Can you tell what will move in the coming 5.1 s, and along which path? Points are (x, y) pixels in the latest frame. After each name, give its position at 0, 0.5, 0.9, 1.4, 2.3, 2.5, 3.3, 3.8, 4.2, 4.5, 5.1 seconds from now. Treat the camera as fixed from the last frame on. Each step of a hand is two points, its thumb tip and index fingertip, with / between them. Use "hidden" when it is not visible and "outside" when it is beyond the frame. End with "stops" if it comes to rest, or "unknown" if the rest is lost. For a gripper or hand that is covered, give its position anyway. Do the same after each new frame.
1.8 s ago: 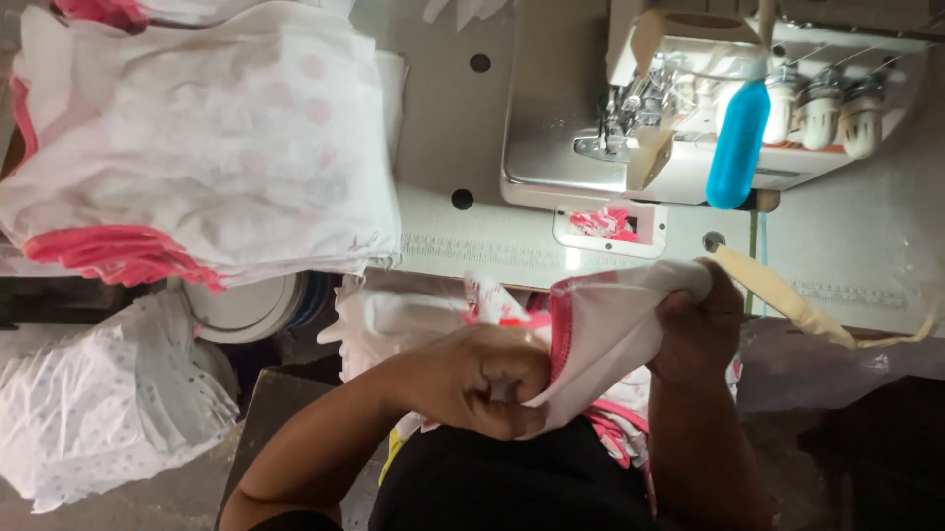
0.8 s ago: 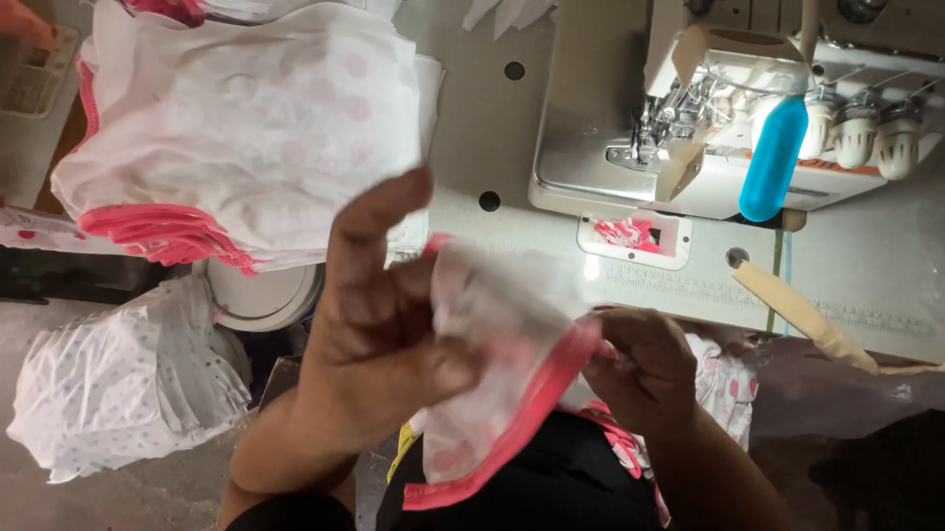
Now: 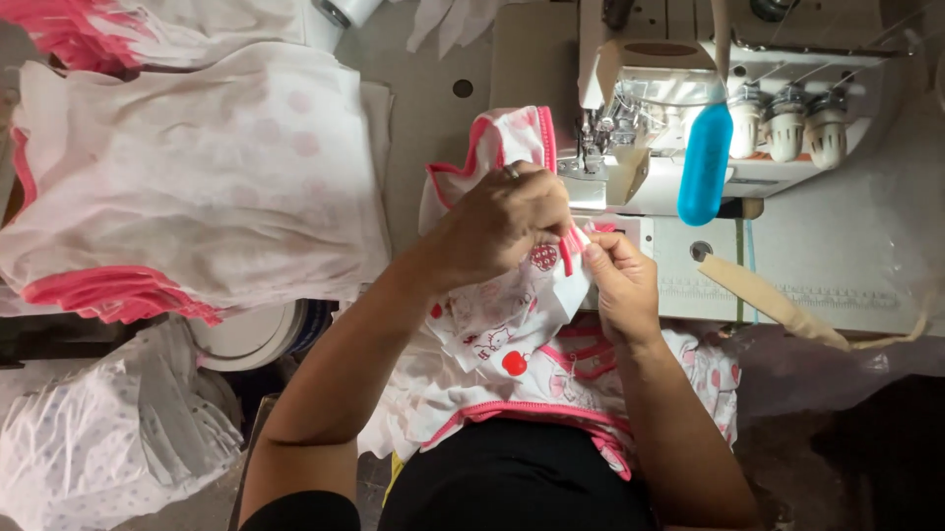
white apple-print vest with pink trim: (509, 273) (506, 283) (502, 293) (502, 303) (489, 339) (499, 319) (448, 324) (475, 264) (507, 266) (515, 275) (519, 241)
left hand: (558, 238)/(551, 238) (560, 244)/(551, 242) (575, 252)/(553, 241) (577, 264)/(566, 254) (500, 296)/(482, 302) (494, 265)/(463, 268) (387, 294)/(390, 295) (561, 174)/(554, 181) (581, 188)/(563, 175) (580, 193)/(566, 198) (572, 144)/(568, 144)
right hand: (591, 245)/(584, 240) (560, 237)/(564, 246) (587, 242)/(590, 236) (567, 272)/(582, 261) (523, 293)/(524, 276) (535, 297)/(541, 295) (606, 353)/(610, 332) (556, 358)/(579, 355) (562, 250)/(561, 256) (572, 282)/(567, 292) (577, 252)/(566, 250)

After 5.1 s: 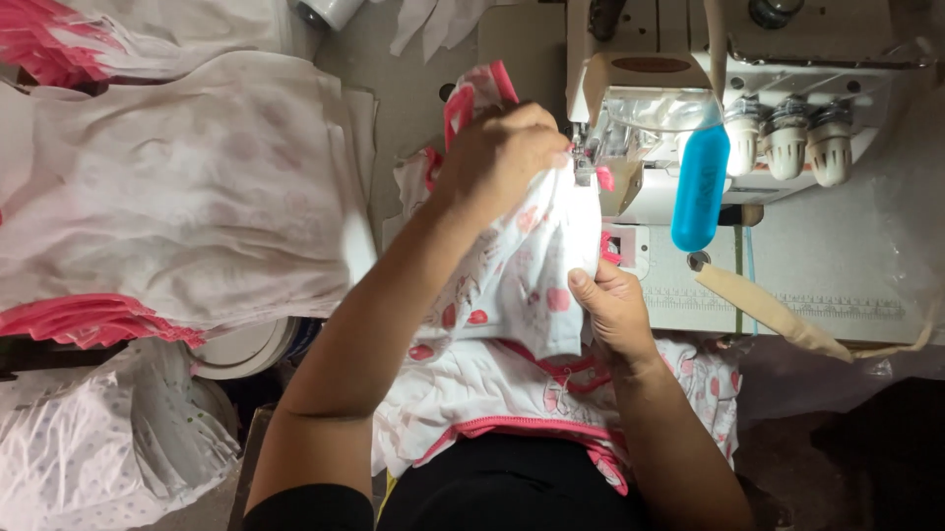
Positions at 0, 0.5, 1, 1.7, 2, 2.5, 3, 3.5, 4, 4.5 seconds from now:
white apple-print vest with pink trim: (509, 258) (520, 238) (514, 242) (513, 244) (503, 240) (481, 178) (484, 180) (494, 207) stops
left hand: (563, 157)/(558, 158) (550, 114)/(565, 38) (553, 115)/(559, 45) (548, 110)/(560, 49) (554, 129)/(572, 114) (561, 242)/(552, 234) (546, 247)/(542, 235) (557, 296)/(545, 289) (530, 294)/(528, 279) (524, 303)/(516, 296)
right hand: (570, 268)/(558, 266) (568, 280)/(560, 273) (564, 280)/(557, 267) (563, 279)/(557, 263) (563, 278)/(557, 262) (594, 253)/(607, 228) (739, 228)/(725, 237) (705, 295)/(608, 268) (586, 264)/(592, 260) (564, 279)/(569, 270)

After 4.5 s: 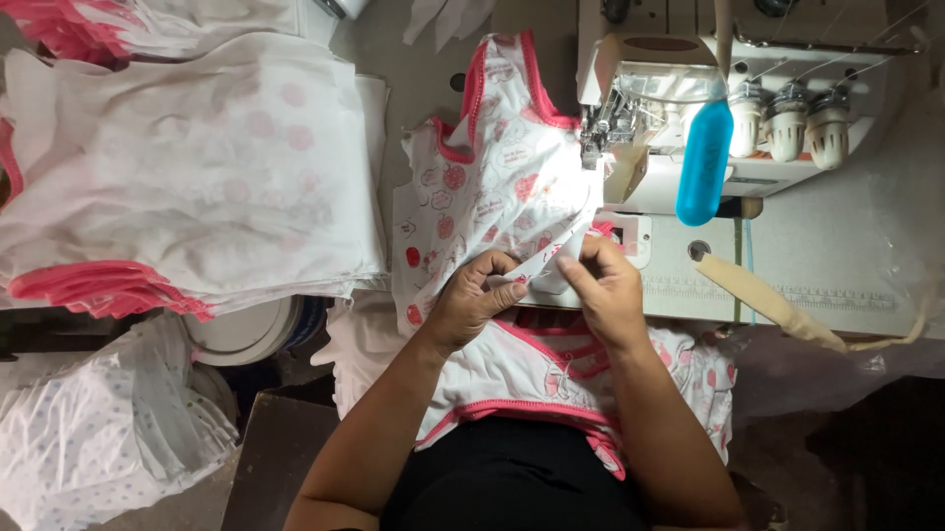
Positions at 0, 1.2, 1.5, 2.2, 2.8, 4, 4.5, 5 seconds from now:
left hand: (528, 285)/(520, 279) (507, 287)/(498, 271) (507, 286)/(498, 271) (507, 284)/(497, 277) (502, 279)/(495, 272) (483, 277)/(485, 276) (557, 328)/(551, 321) (585, 342)/(573, 321)
right hand: (567, 264)/(572, 255) (677, 268)/(687, 258) (575, 282)/(571, 273) (525, 298)/(560, 271) (733, 259)/(749, 244) (552, 262)/(569, 265) (568, 317)/(574, 318) (591, 343)/(580, 330)

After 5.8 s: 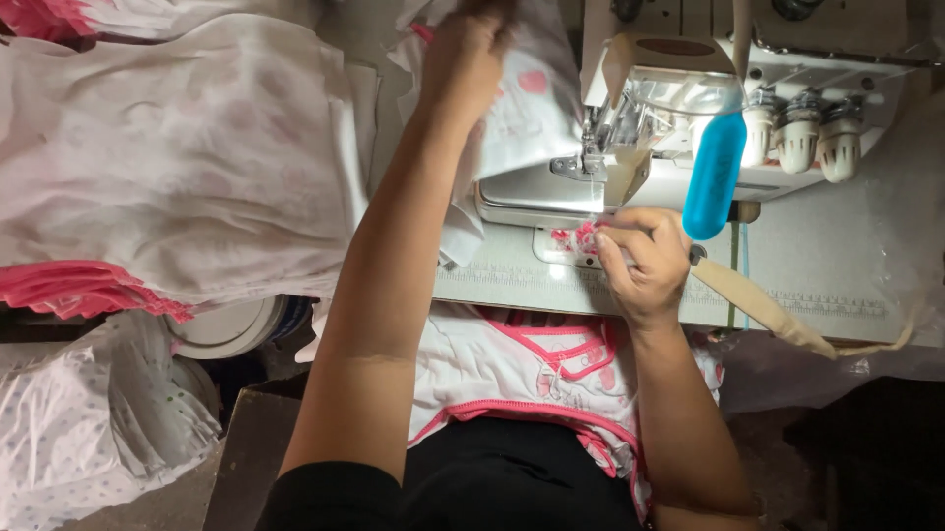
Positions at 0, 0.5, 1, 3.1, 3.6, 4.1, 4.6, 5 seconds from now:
white apple-print vest with pink trim: (509, 103) (543, 279) (566, 470) hidden hidden hidden hidden hidden
white apple-print vest with pink trim: (174, 159) (174, 159) (174, 159) (383, 340) (434, 289) (436, 292) (449, 284) (446, 283)
left hand: (516, 26)/(513, 25) (576, 320)/(578, 294) (488, 443)/(494, 418) unknown
right hand: (601, 229)/(602, 233) (609, 241)/(626, 213) outside/(791, 525) (514, 422)/(516, 398) (572, 258)/(575, 245) (497, 335)/(484, 315) (567, 307)/(565, 294) (559, 300)/(555, 300)

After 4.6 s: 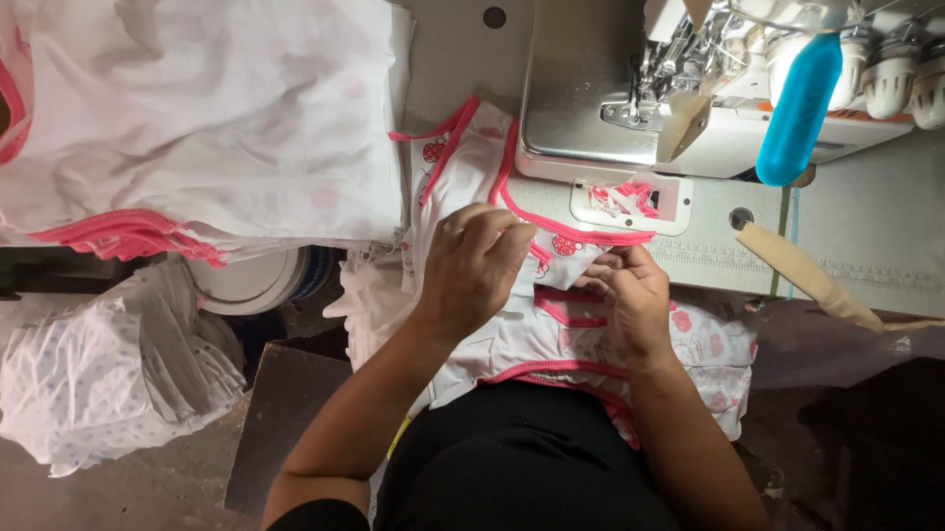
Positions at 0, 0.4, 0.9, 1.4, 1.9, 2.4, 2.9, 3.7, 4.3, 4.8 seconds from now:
white apple-print vest with pink trim: (480, 243) (478, 241) (472, 243) (473, 244) (469, 243) (500, 271) (464, 166) (465, 155) (465, 139) (452, 144)
left hand: (531, 241)/(530, 226) (555, 279)/(543, 267) (582, 272)/(576, 268) (580, 271)/(576, 269) (569, 268)/(559, 265) (544, 344)/(562, 350) (635, 114)/(608, 105) (634, 109)/(619, 121) (617, 32)/outside (625, 55)/(627, 41)
right hand: (606, 269)/(604, 256) (598, 261)/(594, 261) (576, 280)/(577, 271) (579, 283)/(582, 275) (563, 306)/(569, 299) (601, 387)/(614, 384) (575, 207)/(566, 186) (632, 184)/(627, 164) (607, 185)/(627, 153) (605, 187)/(637, 151)

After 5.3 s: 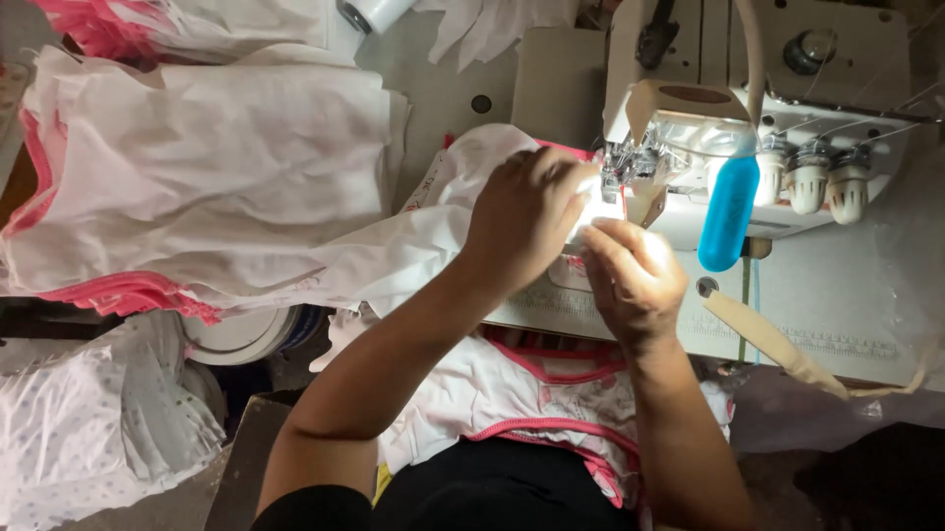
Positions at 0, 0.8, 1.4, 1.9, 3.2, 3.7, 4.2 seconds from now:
white apple-print vest with pink trim: (436, 221) (444, 220) (428, 219) (561, 301) hidden (379, 412) (417, 450)
left hand: (581, 198)/(583, 184) (580, 205)/(593, 171) (538, 128)/(535, 78) (647, 309)/(615, 307) unknown
right hand: (588, 241)/(589, 229) (683, 231)/(678, 241) (642, 269)/(636, 259) (696, 286)/(657, 260) unknown

